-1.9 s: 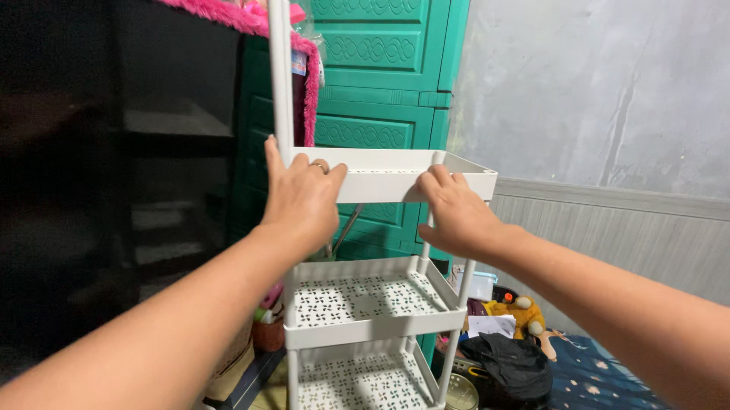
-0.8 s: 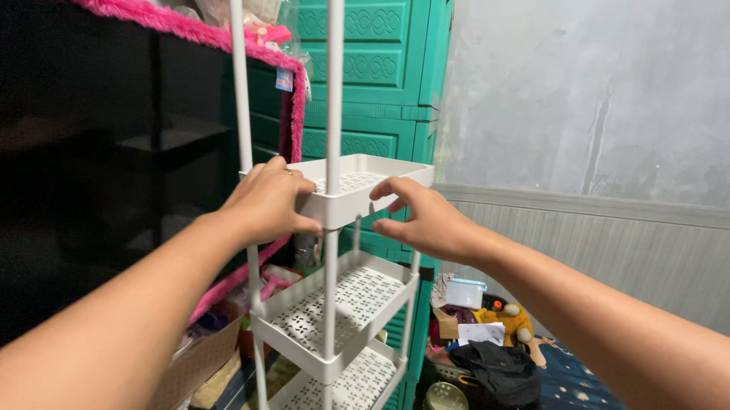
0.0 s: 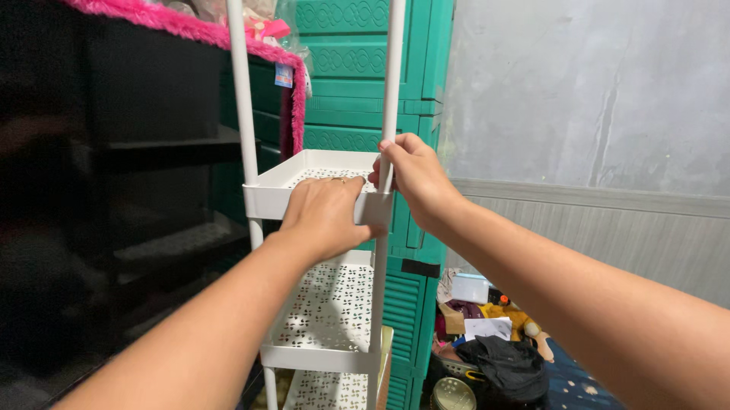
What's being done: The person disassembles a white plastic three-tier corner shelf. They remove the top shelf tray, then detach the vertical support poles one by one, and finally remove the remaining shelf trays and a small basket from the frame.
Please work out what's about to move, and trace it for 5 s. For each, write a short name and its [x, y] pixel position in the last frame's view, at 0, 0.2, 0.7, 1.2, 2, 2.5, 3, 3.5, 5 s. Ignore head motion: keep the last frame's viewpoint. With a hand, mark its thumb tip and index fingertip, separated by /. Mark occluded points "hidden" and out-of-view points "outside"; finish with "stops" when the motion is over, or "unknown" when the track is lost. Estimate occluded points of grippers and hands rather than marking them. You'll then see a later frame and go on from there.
white support pole: [392, 87] [386, 87] [398, 84] [404, 81] [400, 77] [398, 76] [399, 81] [397, 80] [399, 49]
right hand: [384, 142]/[381, 148] [379, 141]/[375, 146] [382, 111]/[386, 152] [383, 140]/[387, 154] [382, 138]/[387, 151] [382, 125]/[389, 153] [377, 142]/[383, 154] [377, 139]/[386, 156] [370, 85]/[398, 113]

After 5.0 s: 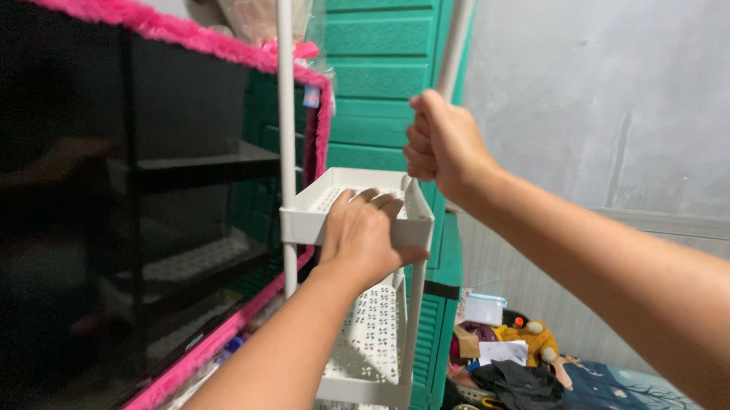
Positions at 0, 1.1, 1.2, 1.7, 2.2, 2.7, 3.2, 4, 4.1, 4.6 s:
white three-tier plastic shelf: [363, 326] [363, 353] [363, 353] [363, 353] [363, 353] [363, 353] [359, 334] [361, 323] [364, 326] [384, 330]
white support pole: [449, 71] [350, 243] [348, 269] outside outside hidden hidden hidden hidden hidden
white support pole: [286, 102] [286, 102] [286, 102] [286, 102] [286, 102] [286, 102] [291, 103] [300, 93] [309, 95] [352, 89]
left hand: [425, 256]/[397, 209] [399, 297]/[403, 258] [401, 311]/[408, 282] outside outside [354, 347]/[362, 333] [363, 226]/[366, 182] [357, 219]/[361, 216] [362, 222]/[371, 217] [388, 213]/[397, 200]
right hand: [414, 105]/[441, 133] [417, 284]/[415, 273] [414, 302]/[412, 289] outside/[405, 409] outside [393, 387]/[387, 333] [414, 271]/[400, 219] [454, 278]/[418, 226] [462, 276]/[428, 220] [480, 280]/[465, 234]

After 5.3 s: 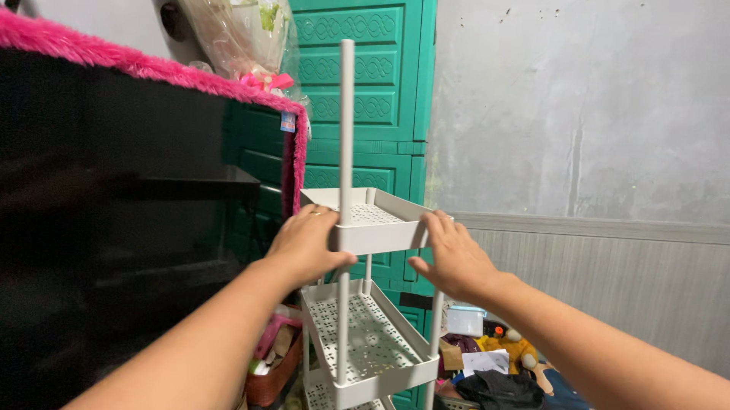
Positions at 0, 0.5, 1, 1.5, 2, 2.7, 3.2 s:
white three-tier plastic shelf: [363, 328] [367, 335] [365, 335] [353, 331] [345, 322] stops
white support pole: [347, 132] [413, 138] [422, 137] [439, 137] [432, 130] stops
left hand: [350, 262]/[337, 222] [416, 271]/[394, 233] [427, 265]/[402, 236] [399, 258]/[380, 226] [392, 278]/[375, 208] [399, 254]/[376, 209] [398, 265]/[373, 213]
right hand: [414, 261]/[427, 216] [440, 252]/[447, 215] [412, 221]/[412, 209] [424, 208]/[422, 203] [418, 158]/[417, 182] [418, 160]/[422, 187] [415, 155]/[428, 189]

